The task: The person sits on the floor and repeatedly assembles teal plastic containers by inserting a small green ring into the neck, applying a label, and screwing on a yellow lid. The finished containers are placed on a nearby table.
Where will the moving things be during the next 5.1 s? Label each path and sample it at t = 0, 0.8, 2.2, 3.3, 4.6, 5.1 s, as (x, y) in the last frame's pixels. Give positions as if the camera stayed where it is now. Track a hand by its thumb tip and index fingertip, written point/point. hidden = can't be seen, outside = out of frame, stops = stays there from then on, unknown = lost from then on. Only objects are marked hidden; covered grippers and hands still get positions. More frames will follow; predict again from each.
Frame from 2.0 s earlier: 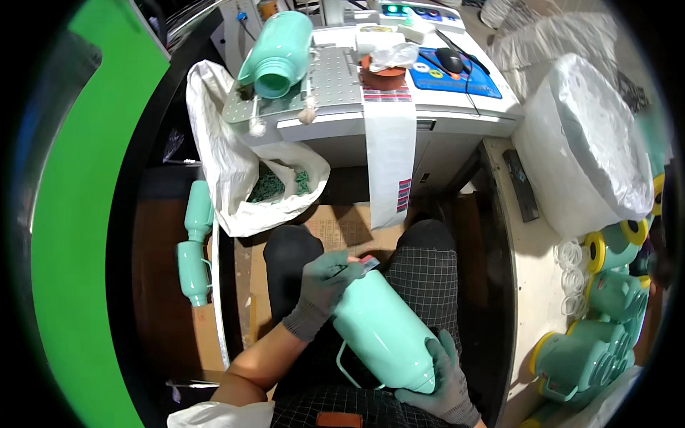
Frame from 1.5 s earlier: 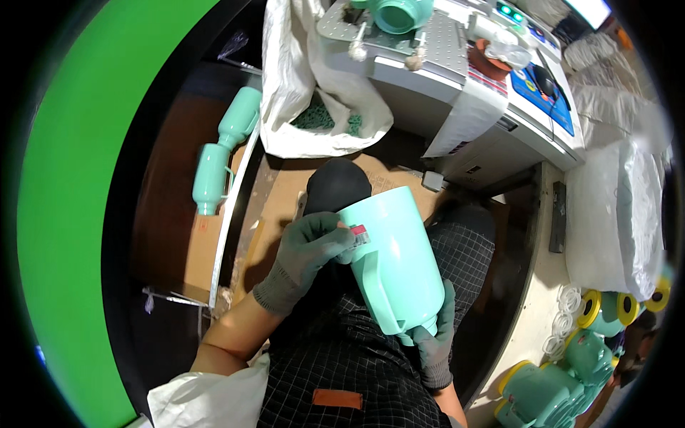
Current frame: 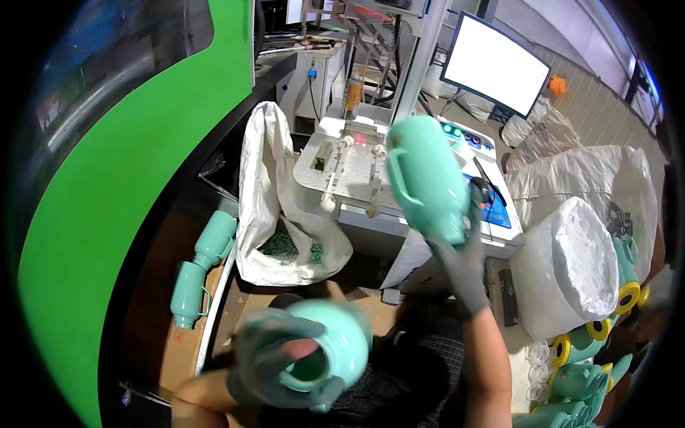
teal plastic jug: (428, 180) (367, 153) stops
teal plastic jug: (316, 348) (346, 380) (371, 343) (424, 369) hidden hidden
red barcode label: hidden hidden (373, 362) (421, 350) hidden hidden
left hand: (337, 363)/(327, 328) (309, 362)/(311, 322) (318, 284)/(332, 273) (311, 331)/(321, 328) (351, 336)/(351, 309) (230, 261)/(221, 248)
right hand: (428, 234)/(474, 192) (351, 254)/(360, 223) unknown

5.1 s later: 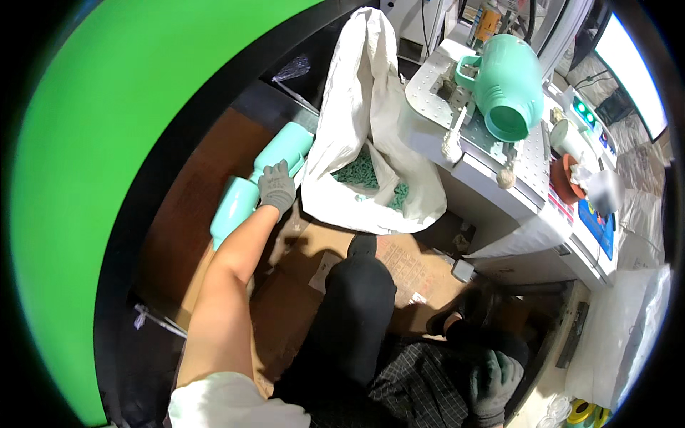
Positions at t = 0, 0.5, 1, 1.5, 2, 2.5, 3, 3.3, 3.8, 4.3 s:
teal plastic jug: (284, 151) (257, 182) (427, 390) outside outside outside outside outside outside outside
small teal plastic insert: hidden hidden (429, 414) outside outside outside outside outside outside outside
left hand: (289, 182)/(282, 164) (251, 196)/(238, 179) outside/(402, 406) outside/(530, 406) outside/(492, 415) outside/(473, 421) outside/(454, 398) outside/(472, 397) outside/(465, 398) outside/(448, 413)
right hand: (479, 374)/(495, 354) (484, 362)/(496, 349) (473, 376)/(428, 357) outside outside outside outside outside outside outside

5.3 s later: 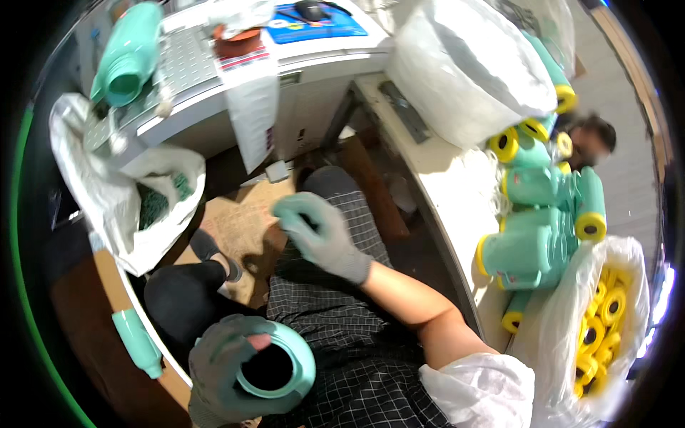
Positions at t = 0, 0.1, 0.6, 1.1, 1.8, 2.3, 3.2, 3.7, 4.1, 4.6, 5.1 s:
teal plastic jug: (273, 367) (289, 357) (310, 340) (309, 326) (310, 327) (312, 348) (331, 300) (331, 300) (331, 300) (331, 300) (295, 293)
red barcode label: hidden hidden hidden hidden hidden hidden hidden (299, 147) (298, 147) (267, 213) (235, 298)
white strip of labels: (253, 112) (253, 112) (253, 112) (253, 112) (253, 112) (253, 112) (246, 107) (266, 111) (264, 100) (271, 124) (271, 124)
small white ring: hidden hidden hidden (423, 171) (320, 332) (321, 321) hidden hidden hidden hidden hidden
left hand: (307, 390)/(271, 340) (306, 377)/(279, 324) (298, 371)/(293, 311) (319, 332)/(259, 261) (327, 340)/(307, 313) (299, 312)/(301, 297) (252, 122)/(233, 123) (273, 155)/(258, 137) (290, 149)/(284, 138) (294, 293)/(291, 287) (232, 307)/(227, 299)
right hand: (285, 219)/(282, 207) (364, 209)/(361, 205) (473, 177)/(481, 179) (425, 189)/(422, 184) (323, 358)/(324, 326) (319, 351)/(329, 330) (395, 333)/(399, 309) (302, 154)/(293, 147) (299, 157)/(291, 146) (384, 254)/(366, 252) (359, 344)/(359, 269)

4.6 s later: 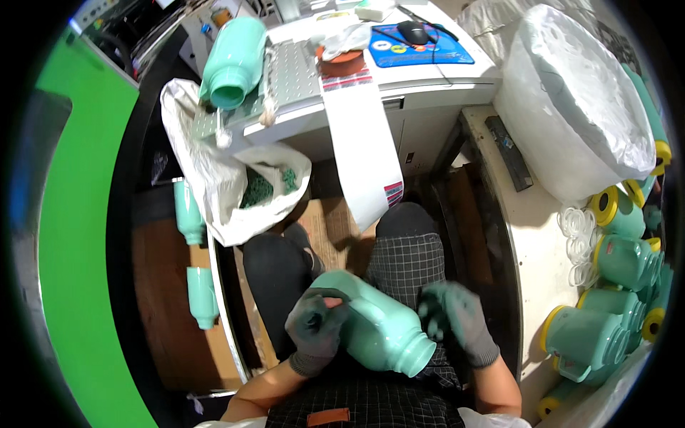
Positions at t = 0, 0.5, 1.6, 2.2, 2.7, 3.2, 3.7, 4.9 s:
teal plastic jug: (233, 62) (233, 62) (233, 62) (214, 87) (282, 329) (310, 329) (336, 327) (350, 325)
teal plastic jug: (372, 323) (339, 307) (312, 300) (407, 105) (219, 62) (232, 60) stops
teal jug with yellow base: (584, 339) (584, 339) (584, 339) (584, 339) (584, 339) (584, 339) (579, 337) (609, 311)
red barcode label: (336, 230) (286, 294) (297, 259) (382, 49) hidden hidden hidden hidden
left hand: (343, 306)/(340, 300) (281, 300)/(280, 293) (292, 272)/(272, 243) (240, 133)/(219, 100) (299, 321)/(272, 278) (283, 324)/(270, 276) (298, 303)/(299, 251) (313, 319)/(318, 257)
right hand: (443, 295)/(428, 288) (386, 371)/(415, 303) (376, 352)/(403, 295) (433, 194)/(480, 141) (246, 99)/(227, 90) (263, 181)/(240, 149) (607, 334)/(631, 340) (638, 209)/(647, 199)

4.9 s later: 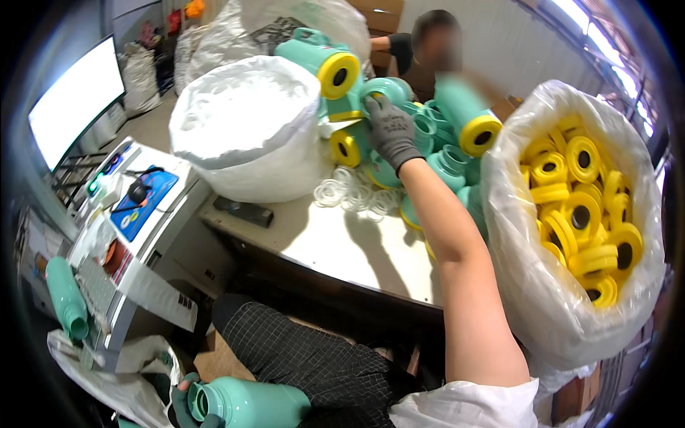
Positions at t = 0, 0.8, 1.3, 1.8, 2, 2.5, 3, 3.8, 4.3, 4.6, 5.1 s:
teal plastic jug: (249, 404) (252, 417) (244, 377) (239, 394) (240, 395) (229, 396) (270, 394) (238, 368) (302, 117) (426, 67) (417, 69)
yellow round lid: hidden (589, 215) (267, 271) (226, 367) (236, 362) (242, 350) (340, 337) (274, 315) (389, 177) (444, 107) (430, 93)
red barcode label: hidden hidden (257, 374) (239, 376) (241, 373) (240, 372) (323, 396) (260, 355) hidden hidden hidden
left hand: (215, 416)/(187, 381) (221, 409)/(197, 383) (192, 413)/(191, 402) (226, 421)/(227, 404) (222, 427)/(223, 414) outside/(207, 423) (190, 427)/(201, 422) (196, 420)/(182, 401) (212, 401)/(186, 378) (230, 395)/(221, 381) (235, 398)/(229, 389)
right hand: (368, 119)/(368, 104) (543, 210)/(556, 191) (291, 247)/(298, 207) (261, 389)/(230, 351) (266, 376)/(237, 343) (268, 368)/(247, 333) (265, 285)/(216, 274) (279, 341)/(270, 303) (401, 113)/(387, 107) (461, 71)/(449, 72) (431, 87)/(444, 91)

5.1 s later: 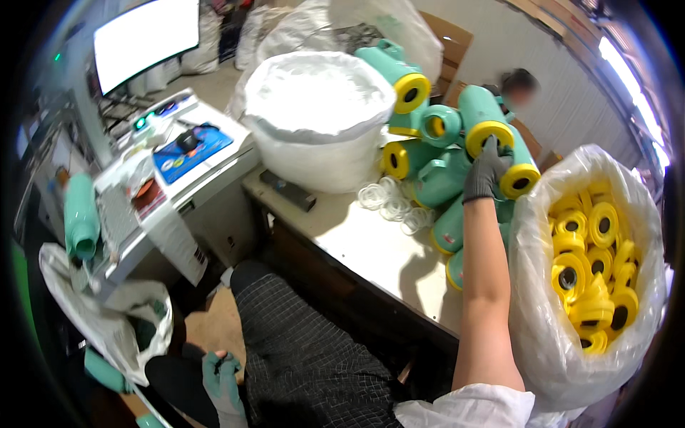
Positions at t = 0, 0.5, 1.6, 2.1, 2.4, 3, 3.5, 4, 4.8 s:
teal plastic jug: (483, 116) hidden (490, 136) stops
teal plastic jug: outside outside (132, 369) (207, 366) (214, 362) (268, 371) (271, 374) (253, 390) (240, 376)
yellow round lid: (489, 140) hidden (497, 156) stops
small teal plastic insert: hidden hidden (120, 389) (181, 368) (191, 358) hidden hidden (268, 303) hidden
left hand: (226, 363)/(223, 354) (186, 424)/outside (135, 395)/(125, 401) (246, 366)/(201, 352) (217, 366)/(164, 336) (285, 355)/(235, 302) (335, 372)/(312, 315) (294, 391)/(253, 347) (253, 382)/(218, 347)
right hand: (490, 135)/(499, 141) (265, 372)/(252, 362) (205, 387)/(179, 348) (270, 379)/(257, 349) (262, 391)/(240, 349) (289, 339)/(276, 333) (326, 359)/(323, 352) (256, 307)/(245, 288) (358, 254)/(360, 254)

